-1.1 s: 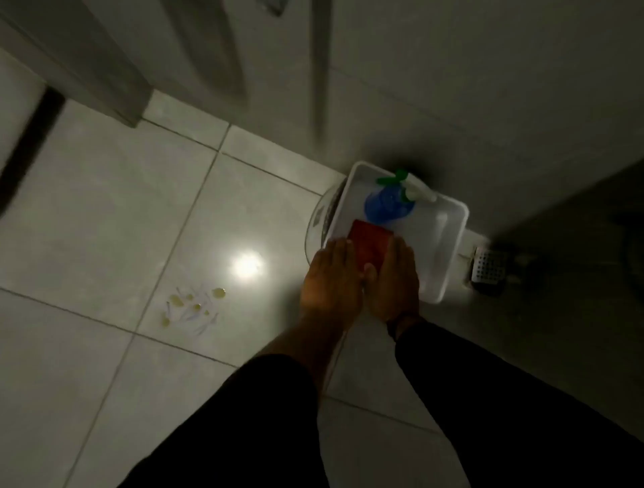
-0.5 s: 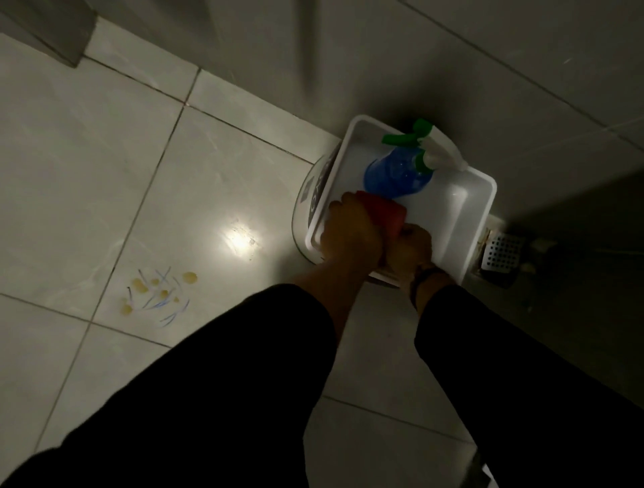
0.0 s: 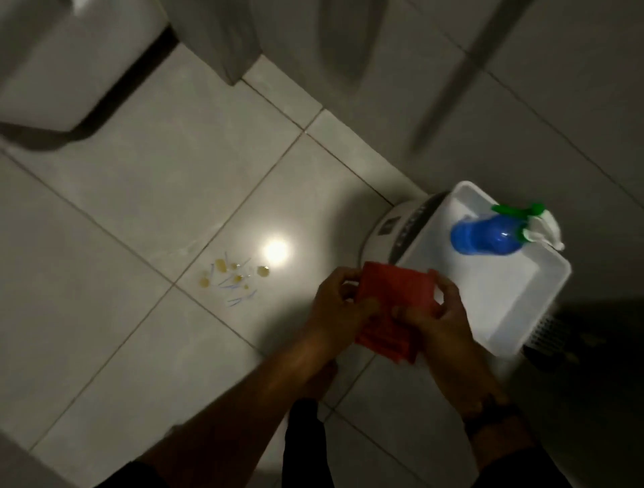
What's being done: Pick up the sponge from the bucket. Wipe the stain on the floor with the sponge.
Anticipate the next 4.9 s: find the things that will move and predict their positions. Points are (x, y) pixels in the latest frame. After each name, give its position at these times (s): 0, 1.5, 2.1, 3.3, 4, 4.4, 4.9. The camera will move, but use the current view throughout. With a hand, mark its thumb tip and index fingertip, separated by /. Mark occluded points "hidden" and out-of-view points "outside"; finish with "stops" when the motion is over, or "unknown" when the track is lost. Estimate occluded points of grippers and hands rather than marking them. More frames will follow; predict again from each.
red sponge cloth: (394, 308) (198, 247) (195, 281) (225, 348) (213, 313) (209, 238) (221, 272)
left hand: (368, 307)/(361, 282) (188, 315)/(167, 298) stops
right hand: (385, 307)/(419, 265) (194, 260)/(194, 234) (199, 296)/(191, 273) (229, 373)/(221, 341) (216, 326)/(200, 303) (209, 246)/(206, 224) (220, 286)/(216, 264)

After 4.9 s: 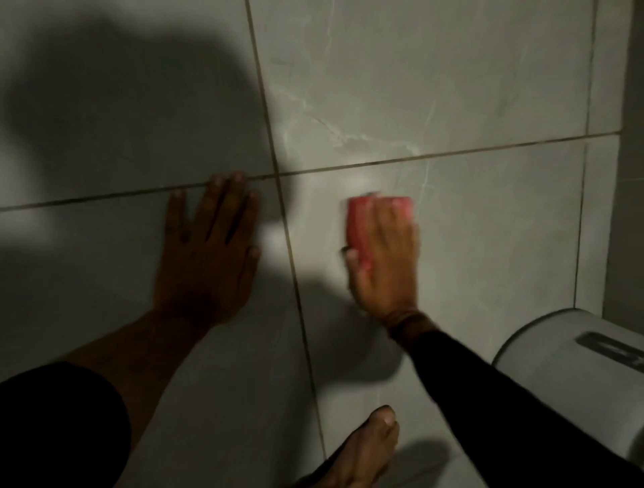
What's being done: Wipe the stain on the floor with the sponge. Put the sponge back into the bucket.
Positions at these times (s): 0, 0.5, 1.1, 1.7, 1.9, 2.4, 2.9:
red sponge cloth: (380, 229) (327, 311) (390, 347) (303, 350) (367, 472) outside outside
left hand: (249, 244)/(243, 189) (249, 246)/(243, 189) (249, 248)/(244, 191) (257, 268)/(245, 210) (356, 354)/(336, 346) outside outside
right hand: (350, 245)/(361, 204) (330, 318)/(337, 277) (374, 345)/(403, 319) (285, 362)/(292, 323) (408, 446)/(392, 424) outside outside

